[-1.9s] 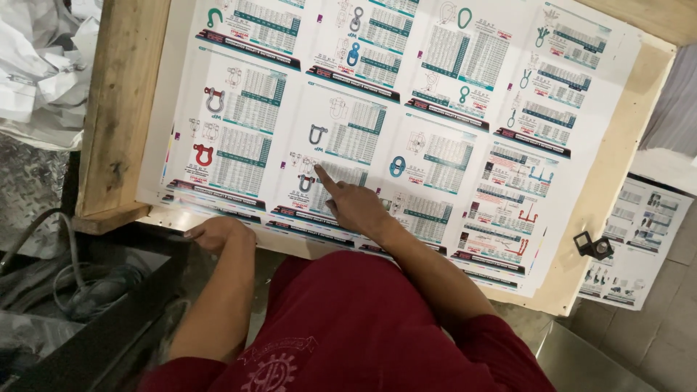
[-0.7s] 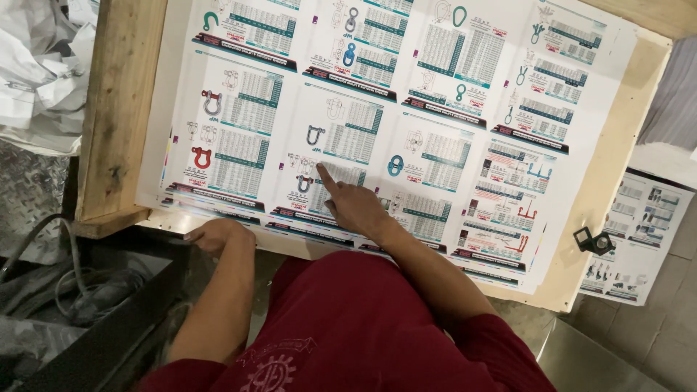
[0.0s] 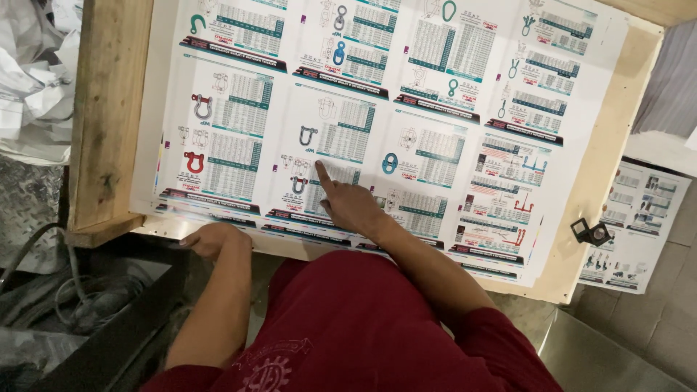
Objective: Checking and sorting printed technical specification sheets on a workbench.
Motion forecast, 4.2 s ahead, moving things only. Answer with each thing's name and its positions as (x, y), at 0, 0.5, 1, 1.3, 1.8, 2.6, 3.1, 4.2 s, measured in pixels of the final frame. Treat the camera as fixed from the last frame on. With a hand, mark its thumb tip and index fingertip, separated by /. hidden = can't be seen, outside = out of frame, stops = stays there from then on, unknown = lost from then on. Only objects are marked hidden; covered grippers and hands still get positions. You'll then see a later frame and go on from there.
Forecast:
right hand: (322, 205)/(322, 163) (322, 205)/(324, 163) (321, 204)/(324, 162) (322, 205)/(324, 163) (322, 203)/(325, 162) (335, 192)/(335, 152) (403, 156)/(425, 127) (399, 162)/(423, 130)

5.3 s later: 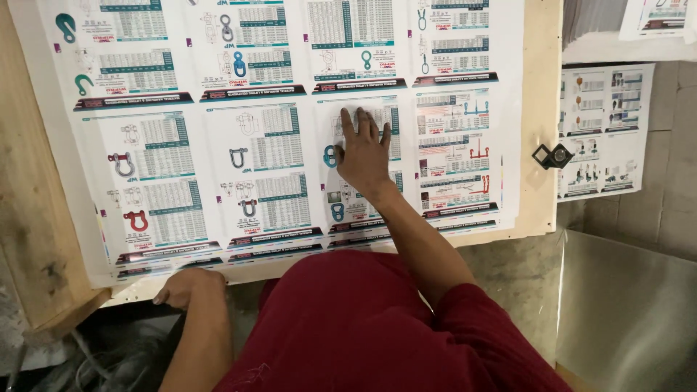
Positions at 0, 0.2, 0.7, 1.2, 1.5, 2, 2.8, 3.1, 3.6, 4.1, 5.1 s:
right hand: (338, 149)/(347, 110) (338, 149)/(348, 110) (337, 149)/(347, 112) (338, 149)/(350, 114) (338, 149)/(350, 114) (338, 151)/(349, 116) (338, 151)/(347, 114) (338, 150)/(347, 113) (337, 148)/(347, 111) (322, 198)/(321, 161) (319, 202)/(323, 178)

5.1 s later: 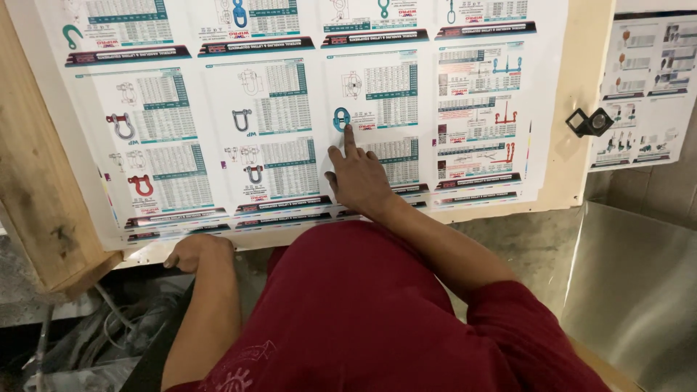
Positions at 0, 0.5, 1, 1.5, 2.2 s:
left hand: (167, 266)/(189, 238) (165, 266)/(189, 240) (160, 270)/(180, 248) (159, 261)/(181, 248) (165, 265)/(187, 253)
right hand: (329, 175)/(334, 148) (334, 175)/(339, 151) (346, 163)/(354, 136) (415, 135)/(434, 124) (447, 126)/(464, 117)

